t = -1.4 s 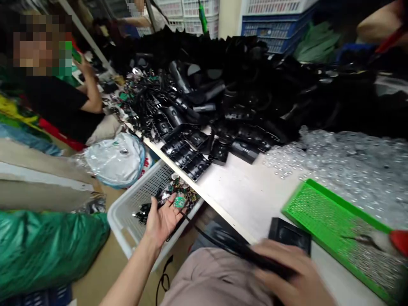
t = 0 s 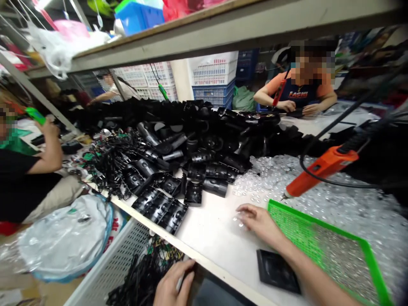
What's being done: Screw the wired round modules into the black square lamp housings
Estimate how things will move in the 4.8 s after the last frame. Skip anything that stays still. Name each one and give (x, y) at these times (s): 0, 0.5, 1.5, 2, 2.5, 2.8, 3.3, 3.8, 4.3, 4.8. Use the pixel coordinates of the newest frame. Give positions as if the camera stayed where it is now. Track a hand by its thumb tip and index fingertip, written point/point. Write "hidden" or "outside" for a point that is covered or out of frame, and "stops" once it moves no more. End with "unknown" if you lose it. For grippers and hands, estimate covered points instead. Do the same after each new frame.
black square housing: (278, 271) (278, 271) (276, 262) (289, 264) (305, 268) (305, 268) (305, 268) (305, 268) (284, 267) (276, 264)
clear four-bubble lens: (242, 223) (268, 272) (277, 260) (280, 259) (280, 259) (280, 259) (280, 259) (280, 259) (280, 259) hidden
wired round module with plate and circuit board: hidden outside outside outside outside outside outside outside (282, 285) (274, 267)
left hand: (197, 268)/(200, 260) (271, 266)/(265, 257) (274, 275)/(270, 246) unknown
right hand: (240, 214)/(236, 212) (286, 260)/(274, 255) (273, 269)/(277, 265) outside outside unknown

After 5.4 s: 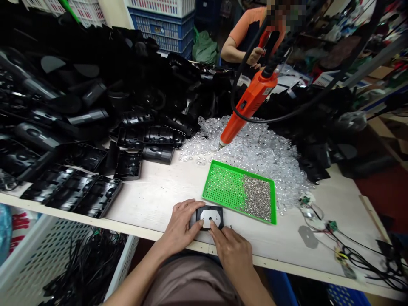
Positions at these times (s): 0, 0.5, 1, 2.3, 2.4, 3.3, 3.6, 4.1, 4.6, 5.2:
orange electric screwdriver: (249, 105) (249, 105) (249, 105) (249, 105) (249, 105) (277, 141) (287, 155) (274, 163) (251, 170) (290, 199)
wired round module with plate and circuit board: (210, 218) (211, 218) (222, 224) (202, 216) (202, 217) (211, 221) (212, 220) (208, 217) stops
left hand: (201, 220)/(205, 204) (202, 216)/(204, 206) (203, 215)/(204, 205) (199, 218)/(203, 200) (199, 218)/(202, 200) (209, 224)/(213, 205) (212, 221)/(214, 210) (207, 218)/(210, 209) stops
right hand: (214, 232)/(212, 223) (213, 233)/(211, 223) (235, 233)/(236, 221) (212, 224)/(202, 220) (212, 223)/(202, 216) unknown

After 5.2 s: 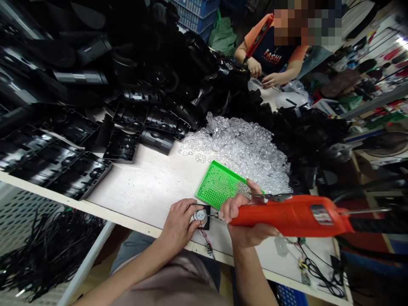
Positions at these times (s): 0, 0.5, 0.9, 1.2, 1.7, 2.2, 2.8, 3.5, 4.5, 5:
orange electric screwdriver: (287, 216) (261, 216) (258, 199) (256, 187) (243, 183) (242, 184) (275, 221) (262, 219) (241, 179) (243, 180)
left hand: (199, 217)/(203, 209) (199, 218)/(203, 209) (197, 218)/(203, 209) (199, 218)/(203, 209) (199, 219)/(203, 209) (199, 219)/(203, 209) (199, 218)/(203, 208) (200, 218)/(203, 209) (196, 218)/(195, 199) (198, 219)/(195, 200)
right hand: (287, 232)/(252, 179) (238, 229)/(228, 196) unknown

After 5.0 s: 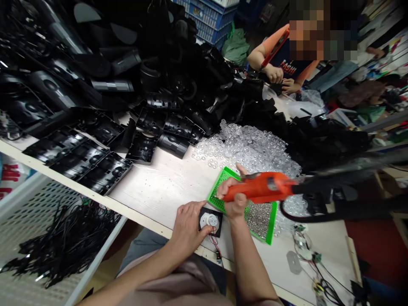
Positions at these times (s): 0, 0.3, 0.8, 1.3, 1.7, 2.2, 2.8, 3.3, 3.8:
orange electric screwdriver: (258, 188) (287, 222) (264, 226) (269, 239) (260, 186) (254, 186) (269, 227) (265, 234) (261, 242)
left hand: (209, 223)/(207, 204) (210, 225)/(208, 207) (208, 222)/(209, 210) stops
right hand: (241, 194)/(231, 172) (277, 240)/(248, 188) (234, 240)/(223, 207) (244, 241)/(224, 205) (241, 192)/(227, 188) (238, 191)/(231, 172) (245, 250)/(233, 200) unknown

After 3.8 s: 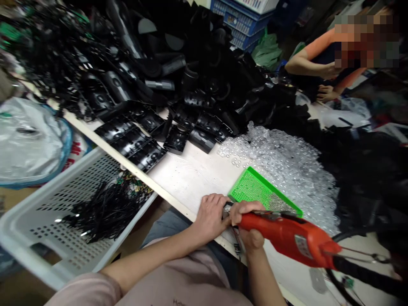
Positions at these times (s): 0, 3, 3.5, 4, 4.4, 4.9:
orange electric screwdriver: (287, 236) (366, 131) stops
black square housing: (228, 210) (233, 210) (233, 210) (233, 210) (233, 210) (235, 215)
clear four-bubble lens: hidden hidden hidden (323, 236) (265, 235) (244, 219)
right hand: (253, 231)/(239, 210) (289, 248)/(277, 249) (314, 204)/(307, 200) (324, 230)/(310, 219) (263, 232)/(252, 220) (245, 225)/(237, 216)

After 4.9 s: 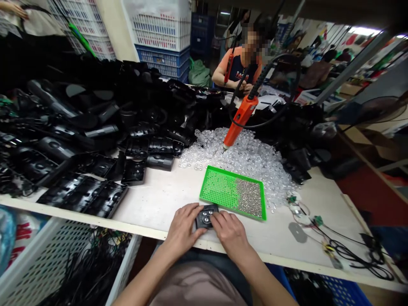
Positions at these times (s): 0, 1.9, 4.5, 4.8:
black square housing: (207, 217) (222, 210) (209, 218) (207, 217)
wired round module with plate and circuit board: (298, 232) (300, 226) (217, 237) (221, 224)
left hand: (202, 227)/(202, 206) (259, 241)/(267, 236) (204, 219)/(207, 209) (206, 232)/(201, 203)
right hand: (216, 221)/(209, 216) outside (235, 247)/(223, 244) (234, 233)/(227, 228)

